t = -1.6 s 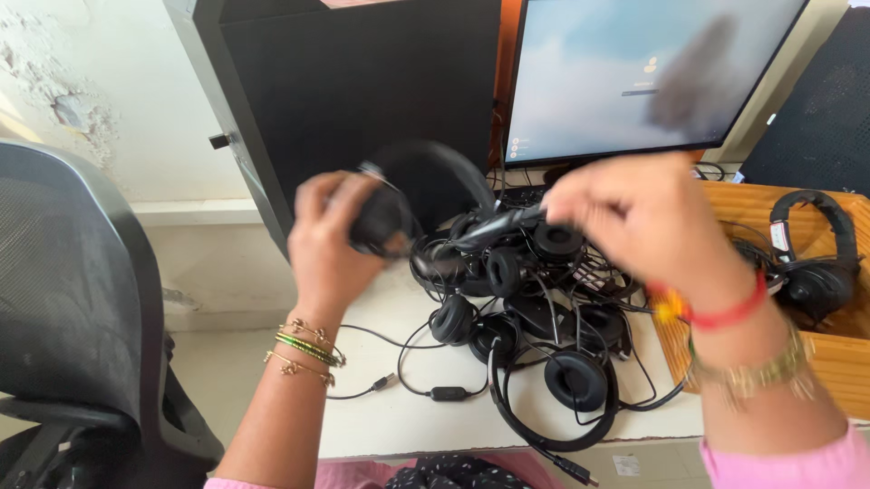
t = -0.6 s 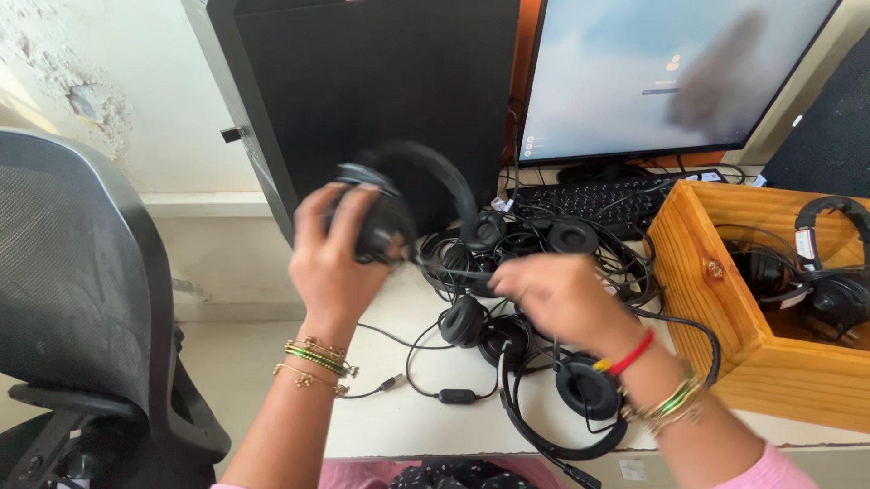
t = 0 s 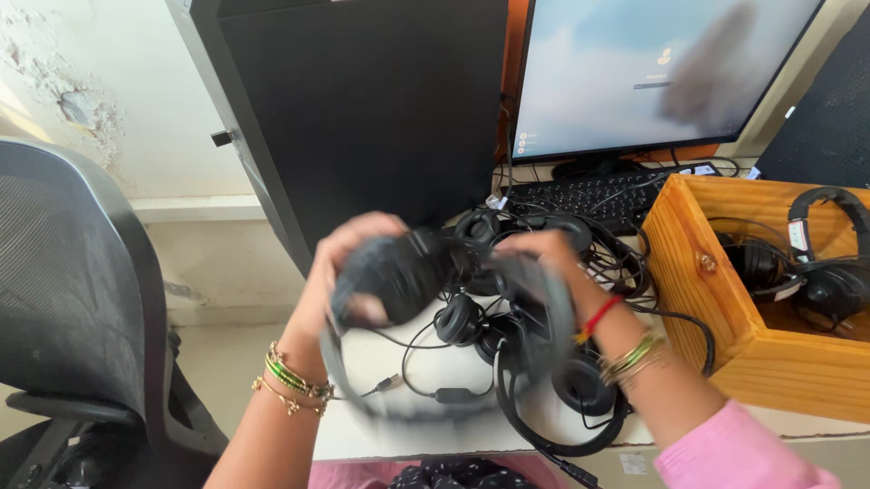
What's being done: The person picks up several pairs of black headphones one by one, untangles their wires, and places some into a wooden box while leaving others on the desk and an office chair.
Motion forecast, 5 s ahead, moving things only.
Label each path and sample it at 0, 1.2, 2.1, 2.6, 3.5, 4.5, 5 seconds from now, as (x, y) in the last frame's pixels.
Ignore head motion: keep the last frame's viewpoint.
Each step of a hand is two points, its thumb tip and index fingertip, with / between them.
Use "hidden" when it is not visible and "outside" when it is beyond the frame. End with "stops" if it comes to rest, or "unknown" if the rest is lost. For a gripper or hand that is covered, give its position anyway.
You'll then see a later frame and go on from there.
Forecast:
large black headset with white label: (428, 292) (458, 301) (438, 153) (443, 58) (438, 72) (515, 278) (482, 143)
left hand: (386, 314)/(404, 234) (412, 317)/(428, 256) (388, 178)/(405, 168) (405, 60)/(426, 59) (417, 66)/(416, 72) (467, 267)/(499, 189) (441, 194)/(424, 134)
right hand: (496, 257)/(495, 256) (480, 265)/(480, 262) (542, 226)/(489, 248) (589, 154)/(562, 145) (500, 251)/(489, 265) (545, 168)/(541, 165) (500, 194)/(490, 160)

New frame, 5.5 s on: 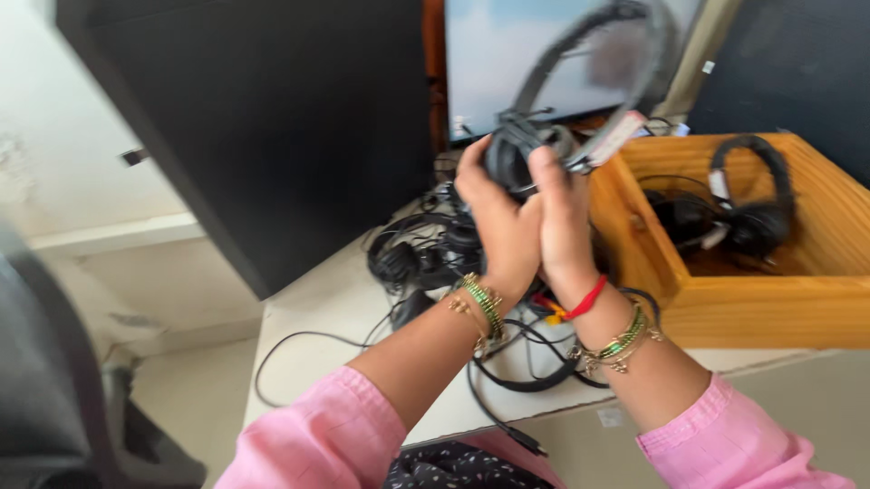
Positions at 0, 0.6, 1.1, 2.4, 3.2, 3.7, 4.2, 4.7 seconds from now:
large black headset with white label: (564, 122) (851, 144) (771, 230) (714, 237) stops
black boAt headset with microphone: hidden (461, 204) (461, 204) (455, 217) (450, 120) (451, 173) (422, 152) (407, 188)
left hand: (546, 179)/(486, 139) (765, 280)/(762, 229) (815, 302)/(769, 233) (418, 222)/(412, 204) (429, 209)/(394, 184) (385, 192)/(387, 186) (361, 197)/(368, 176) (363, 202)/(405, 207)
right hand: (537, 155)/(525, 145) (789, 174)/outside (762, 284)/(799, 246) (452, 211)/(459, 210) (448, 49)/(468, 56) (394, 136)/(409, 119) (387, 139)/(392, 81) (367, 155)/(347, 119)

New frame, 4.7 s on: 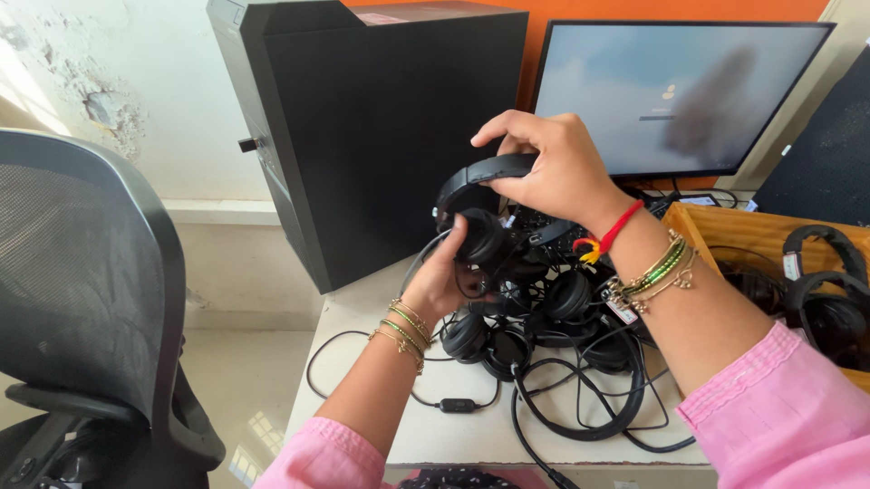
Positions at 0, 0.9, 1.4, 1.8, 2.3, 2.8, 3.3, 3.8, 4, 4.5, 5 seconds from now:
black boAt headset with microphone: (500, 211) (479, 199) (489, 214) (475, 216) (480, 218) (487, 230) (487, 236) (484, 238) (455, 210) (433, 202) (432, 193)
left hand: (459, 217)/(490, 227) (444, 208)/(461, 208) (446, 220)/(464, 227) (431, 222)/(463, 218) (444, 223)/(474, 216) (467, 217)/(431, 216) (474, 222)/(460, 208) (468, 232)/(461, 215) (432, 203)/(416, 184) (407, 193)/(391, 179) (401, 178)/(392, 162)
right hand: (488, 176)/(482, 142) (504, 153)/(515, 106) (492, 267)/(478, 212) (483, 223)/(480, 206) (487, 183)/(482, 193) (484, 202)/(476, 210) (478, 203)/(467, 212) (477, 204)/(461, 209) (467, 246)/(478, 211) (521, 247)/(547, 224) (517, 226)/(519, 205)

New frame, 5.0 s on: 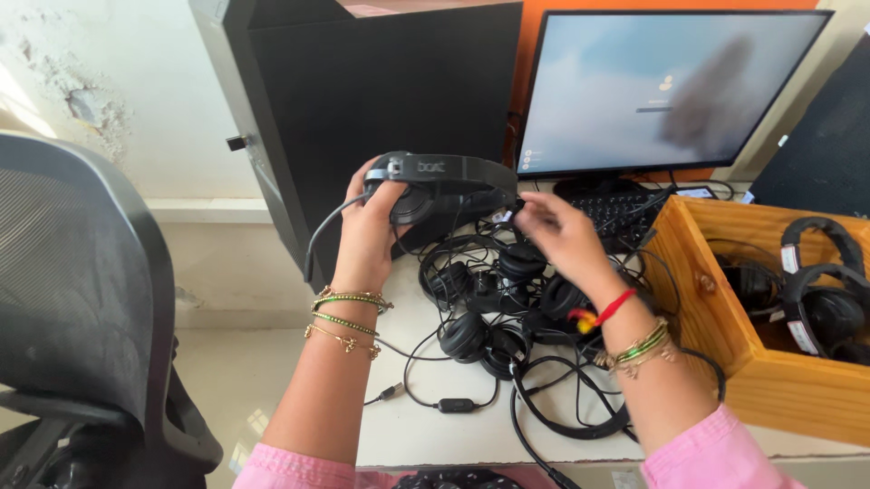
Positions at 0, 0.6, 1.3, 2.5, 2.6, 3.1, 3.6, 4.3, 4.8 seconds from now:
black boAt headset with microphone: (432, 187) (435, 195) (410, 184) (416, 213) (406, 191) (370, 225) (438, 283) (396, 212) (442, 287)
left hand: (401, 173)/(391, 157) (405, 180)/(395, 154) (375, 174)/(367, 161) (376, 204)/(399, 184) (368, 194)/(369, 171) (401, 226)/(338, 189) (398, 269)/(424, 215) (408, 216)/(346, 179) (424, 281)/(432, 214)
right hand: (520, 221)/(522, 199) (521, 198)/(509, 189) (570, 241)/(588, 189) (459, 253)/(458, 254) (450, 270)/(450, 277) (509, 254)/(506, 246) (515, 203)/(506, 200) (444, 292)/(444, 287) (544, 216)/(540, 215)

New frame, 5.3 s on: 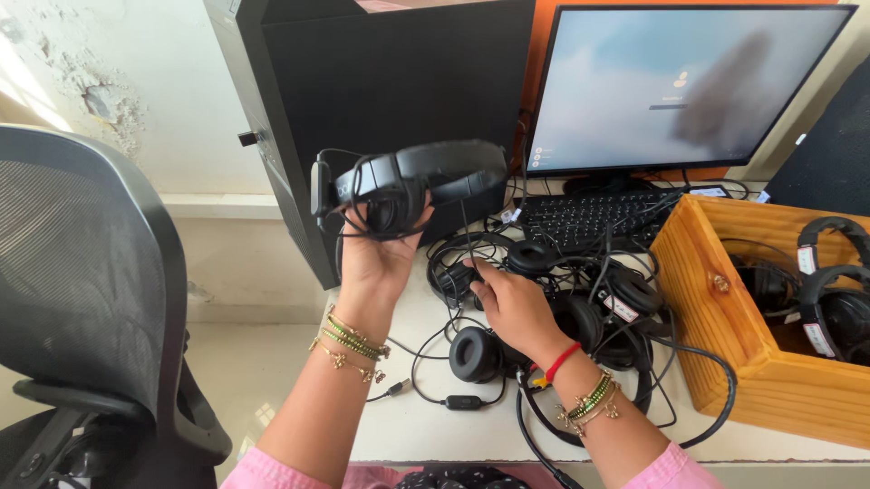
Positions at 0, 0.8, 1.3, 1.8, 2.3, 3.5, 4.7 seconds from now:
black boAt headset with microphone: (401, 187) (436, 119) (478, 272) (471, 213) (578, 209) (791, 243) (812, 256)
left hand: (356, 194)/(391, 181) (436, 124)/(371, 86) (476, 280)/(472, 204) (452, 207)/(429, 162) (577, 221)/(507, 176) (737, 297)/(751, 272) (548, 261)/(566, 239)
right hand: (473, 284)/(467, 259) (486, 270)/(478, 259) (568, 206)/(572, 203) (499, 256)/(487, 257) (581, 250)/(548, 226) (735, 265)/(758, 246) (793, 238)/(779, 223)

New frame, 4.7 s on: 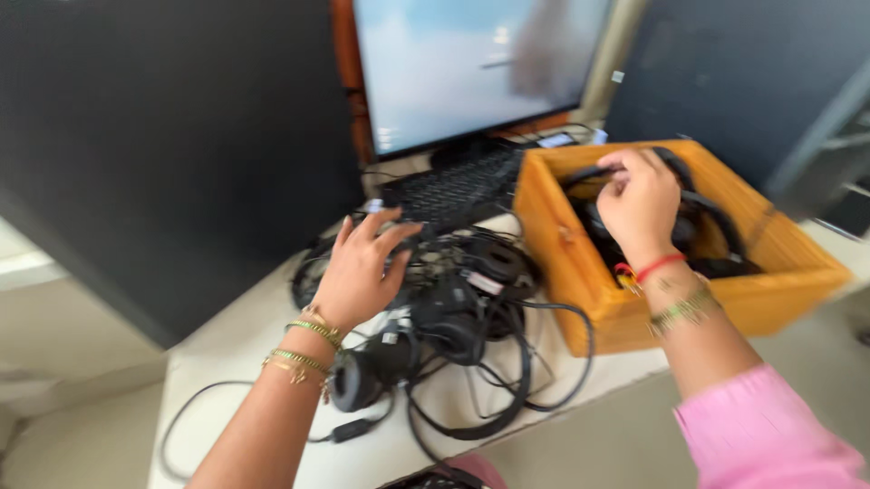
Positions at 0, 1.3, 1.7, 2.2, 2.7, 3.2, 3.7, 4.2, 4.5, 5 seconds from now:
black boAt headset with microphone: (618, 197) (578, 220) stops
black headphones with loose earcups: (333, 272) (355, 265) (306, 241) (310, 263) (307, 284) (293, 258) (303, 278) (282, 292) (256, 266) (232, 270)
left hand: (401, 256)/(414, 228) (327, 341)/(321, 310) (296, 312)/(293, 294) (289, 293)/(279, 272) (244, 292)/(222, 277) (268, 306)/(233, 274) (260, 310)/(240, 280) (215, 282)/(246, 274) (164, 264)/(195, 272) (146, 275)/(175, 284)
right hand: (612, 179)/(599, 167) (369, 222)/(382, 234) (329, 217)/(332, 201) (334, 220)/(342, 210) (341, 240)/(353, 241) (351, 187)/(364, 202) (335, 226)/(351, 230) (309, 237)/(319, 207) (360, 218)/(372, 211) (307, 291)/(313, 297)

